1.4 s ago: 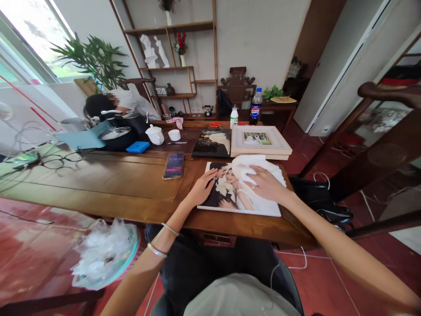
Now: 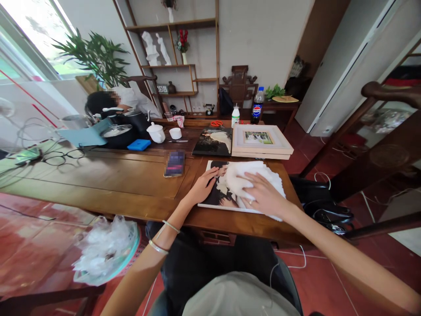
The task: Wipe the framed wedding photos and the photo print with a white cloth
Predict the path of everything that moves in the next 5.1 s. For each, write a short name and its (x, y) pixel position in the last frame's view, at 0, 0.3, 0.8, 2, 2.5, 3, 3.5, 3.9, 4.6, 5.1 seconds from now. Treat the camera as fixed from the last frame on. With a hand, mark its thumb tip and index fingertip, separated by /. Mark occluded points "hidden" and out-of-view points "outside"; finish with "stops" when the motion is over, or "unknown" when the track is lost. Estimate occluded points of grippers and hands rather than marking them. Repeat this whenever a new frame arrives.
white cloth: (253, 180) (250, 168) (242, 181) (234, 203) (230, 162) (259, 170) (235, 163) (240, 184) (262, 169) (254, 191)
right hand: (250, 197)/(241, 195) (241, 179)/(233, 174) (238, 201)/(228, 195) (241, 231)/(226, 225) (221, 164)/(220, 163) (249, 170)/(247, 167) (225, 168)/(223, 165) (237, 209)/(228, 209) (251, 181)/(247, 179) (258, 214)/(244, 212)

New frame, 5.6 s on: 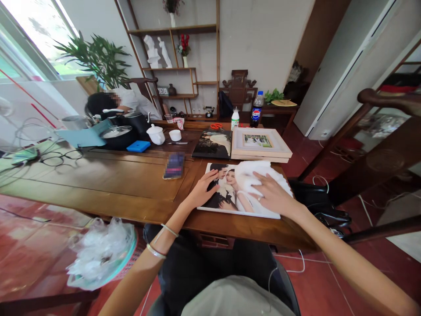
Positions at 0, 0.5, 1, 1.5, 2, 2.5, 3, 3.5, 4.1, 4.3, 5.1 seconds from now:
white cloth: (261, 179) (257, 180) (250, 212) (255, 169) (247, 190) (238, 192) (255, 183) (229, 165) (253, 210) (251, 190) (248, 192)
right hand: (253, 195)/(247, 194) (249, 191)/(245, 190) (252, 243)/(240, 237) (245, 177)/(242, 173) (246, 211)/(234, 206) (231, 219)/(222, 212) (250, 196)/(247, 193) (221, 169)/(220, 167) (253, 237)/(245, 236) (247, 207)/(241, 203) (247, 215)/(240, 213)

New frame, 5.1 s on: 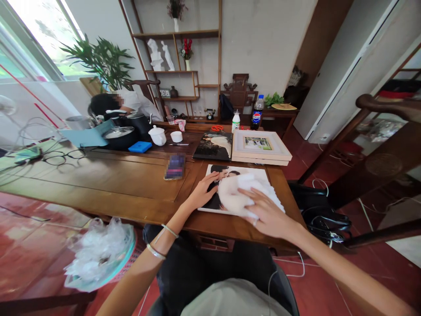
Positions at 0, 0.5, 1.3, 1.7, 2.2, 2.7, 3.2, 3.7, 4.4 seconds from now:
white cloth: (249, 194) (241, 190) (235, 209) (261, 180) (243, 209) (248, 177) (252, 188) (245, 213) (250, 193)
left hand: (218, 186)/(223, 177) (216, 183)/(222, 176) (216, 177)/(221, 171) (218, 184)/(222, 174) (216, 181)/(221, 174) stops
right hand: (247, 216)/(241, 215) (234, 211)/(227, 206) (229, 241)/(221, 232) (254, 188)/(251, 186) (247, 240)/(237, 238) (238, 189)/(232, 185) (252, 207)/(253, 207) (247, 245)/(238, 242) (245, 219)/(235, 215)

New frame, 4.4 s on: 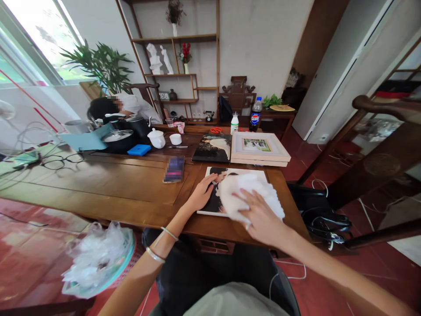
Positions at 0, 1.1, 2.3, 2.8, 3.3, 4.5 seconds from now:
white cloth: (249, 195) (247, 179) (235, 181) (226, 194) (225, 194) (355, 179)
wedding photo print with yellow stand: (238, 193) (238, 193) (237, 193) (239, 195) (238, 194) (274, 169)
left hand: (213, 185)/(220, 176) (211, 182)/(217, 173) (197, 174)/(202, 174) (198, 174)/(202, 176) (199, 176)/(202, 177) (232, 198)/(233, 191)
right hand: (245, 221)/(234, 217) (237, 189)/(232, 184) (226, 194)/(224, 189) (204, 230)/(209, 203) (207, 221)/(209, 205) (309, 188)/(333, 177)

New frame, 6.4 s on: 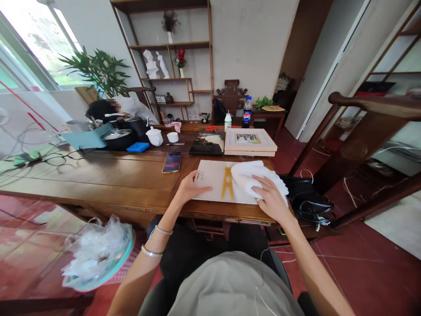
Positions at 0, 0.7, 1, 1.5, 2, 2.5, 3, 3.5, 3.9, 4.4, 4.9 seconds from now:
white cloth: (258, 178) (258, 179) (258, 179) (258, 173) (260, 193) (255, 175) (255, 171) (258, 196) (253, 167) (257, 194) (252, 166)
right hand: (262, 198)/(249, 191) (261, 198)/(248, 191) (262, 198)/(248, 191) (248, 183)/(247, 179) (260, 212)/(246, 206) (248, 188)/(243, 184) (243, 181)/(244, 180) (259, 209)/(249, 206) (243, 172)/(242, 172) (263, 216)/(248, 214) (243, 176)/(240, 175)

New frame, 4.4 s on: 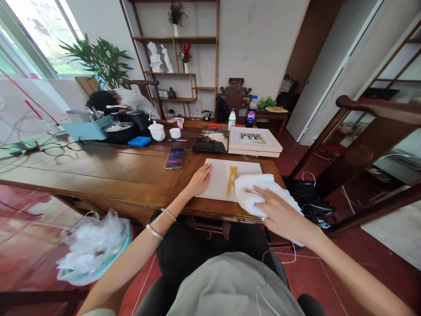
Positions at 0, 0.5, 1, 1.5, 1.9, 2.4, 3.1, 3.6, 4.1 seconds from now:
white cloth: (262, 195) (257, 166) (262, 185) (261, 181) (252, 175) (231, 186) (233, 192) (224, 162) (246, 164)
right hand: (269, 217)/(253, 215) (248, 176)/(245, 175) (258, 194)/(251, 193) (255, 192)/(249, 190) (243, 180)/(240, 180) (221, 208)/(215, 199) (222, 212)/(214, 204) (213, 157)/(217, 161) (235, 158)/(237, 162)

